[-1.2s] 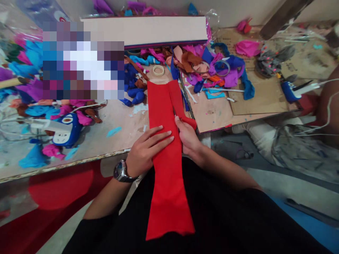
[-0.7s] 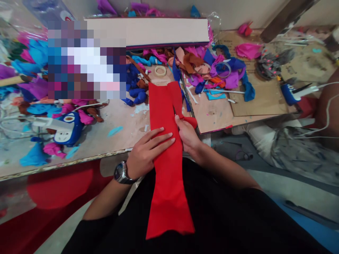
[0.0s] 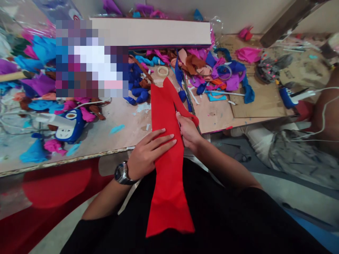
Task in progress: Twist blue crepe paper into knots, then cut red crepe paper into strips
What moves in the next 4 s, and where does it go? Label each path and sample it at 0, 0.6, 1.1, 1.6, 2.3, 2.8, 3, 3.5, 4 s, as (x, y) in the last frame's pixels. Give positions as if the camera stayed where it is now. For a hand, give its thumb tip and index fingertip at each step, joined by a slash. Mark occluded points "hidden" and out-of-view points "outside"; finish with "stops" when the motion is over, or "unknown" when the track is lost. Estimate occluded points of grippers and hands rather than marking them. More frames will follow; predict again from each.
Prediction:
wide red crepe paper sheet: (168, 159) (169, 159) (166, 153) (168, 142) (170, 127) (170, 105) (170, 106) (169, 103) (169, 103)
narrow red crepe paper strip: (184, 112) (186, 106) (185, 112) (183, 113) (187, 103) (190, 91) (189, 93) (189, 88) (188, 88)
small scissors: (177, 115) (182, 115) (198, 115) (176, 85) (183, 64) (195, 56) (199, 56) (199, 57) (196, 58)
left hand: (166, 152)/(178, 141) (165, 150)/(178, 139) (160, 136)/(171, 123) (161, 129)/(168, 113) (159, 104)/(175, 93) (167, 73)/(177, 64) (172, 72)/(171, 54) (173, 58)/(171, 60) (175, 57)/(173, 61)
right hand: (177, 112)/(169, 114) (180, 101)/(176, 109) (189, 119)/(196, 132) (174, 94)/(173, 92) (179, 73)/(176, 72) (183, 62)/(188, 61) (186, 58)/(194, 63) (183, 59)/(186, 60) (179, 60)/(182, 60)

